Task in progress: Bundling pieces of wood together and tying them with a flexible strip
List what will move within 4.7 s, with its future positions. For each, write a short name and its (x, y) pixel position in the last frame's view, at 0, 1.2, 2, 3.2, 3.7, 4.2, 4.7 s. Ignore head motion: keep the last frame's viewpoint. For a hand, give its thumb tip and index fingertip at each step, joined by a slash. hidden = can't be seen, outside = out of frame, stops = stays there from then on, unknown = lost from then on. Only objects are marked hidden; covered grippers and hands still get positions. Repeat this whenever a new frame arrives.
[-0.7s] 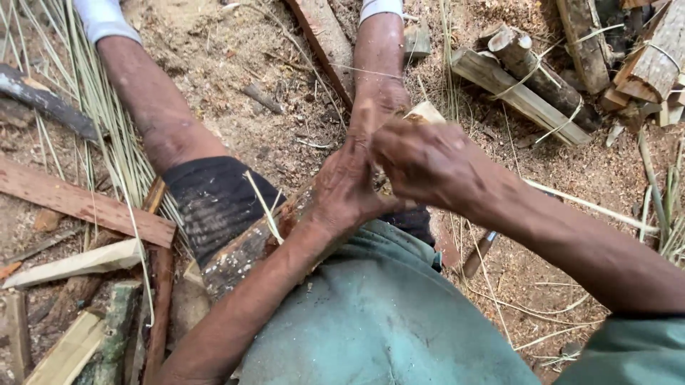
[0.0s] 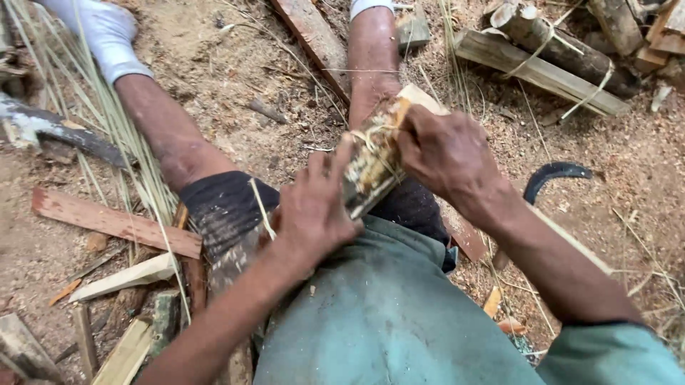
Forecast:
thin pale tying strip: (375, 147) (394, 166) (365, 152) (360, 143) (365, 164) (364, 168) (371, 172)
left hand: (358, 220)/(347, 135) (356, 146)/(359, 146) (345, 131)/(341, 126) (323, 120)/(325, 116) (338, 152)/(348, 130) (352, 160)/(364, 165) (362, 159)/(354, 166)
right hand: (409, 135)/(411, 139) (467, 203)/(461, 192) (381, 122)/(385, 126) (376, 185)/(365, 178) (354, 231)/(344, 239) (399, 207)/(387, 204) (440, 75)/(421, 70)

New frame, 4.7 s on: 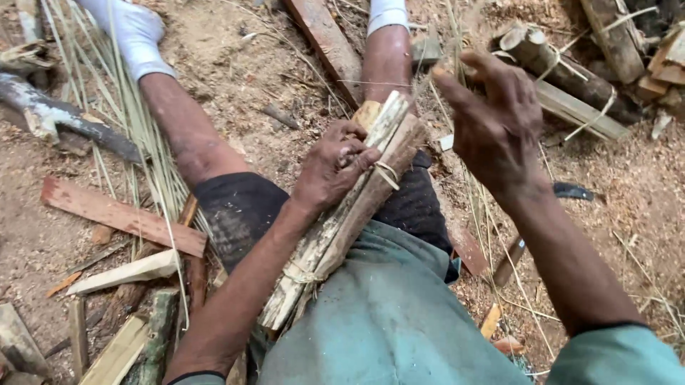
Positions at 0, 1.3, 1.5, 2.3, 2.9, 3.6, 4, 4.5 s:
bundle of split firewood: (342, 210) (337, 212) (337, 212) (334, 205) (330, 206) (342, 201) (352, 196) (349, 206)
thin pale tying strip: (385, 171) (379, 163) (378, 162) (374, 156) (369, 167) (378, 166) (384, 168) (388, 184)
left hand: (377, 157)/(369, 165) (368, 155)/(362, 158) (367, 152)/(365, 153) (362, 145)/(355, 150) (358, 139)/(353, 145) (366, 142)/(357, 147) (383, 145)/(361, 106) (386, 151)/(367, 109)
right hand: (458, 77)/(440, 72) (393, 99)/(395, 95) (387, 105)/(389, 103) (369, 114)/(373, 115) (376, 149)/(379, 145) (385, 207)/(382, 199) (453, 162)/(439, 166) (444, 207)/(436, 209)

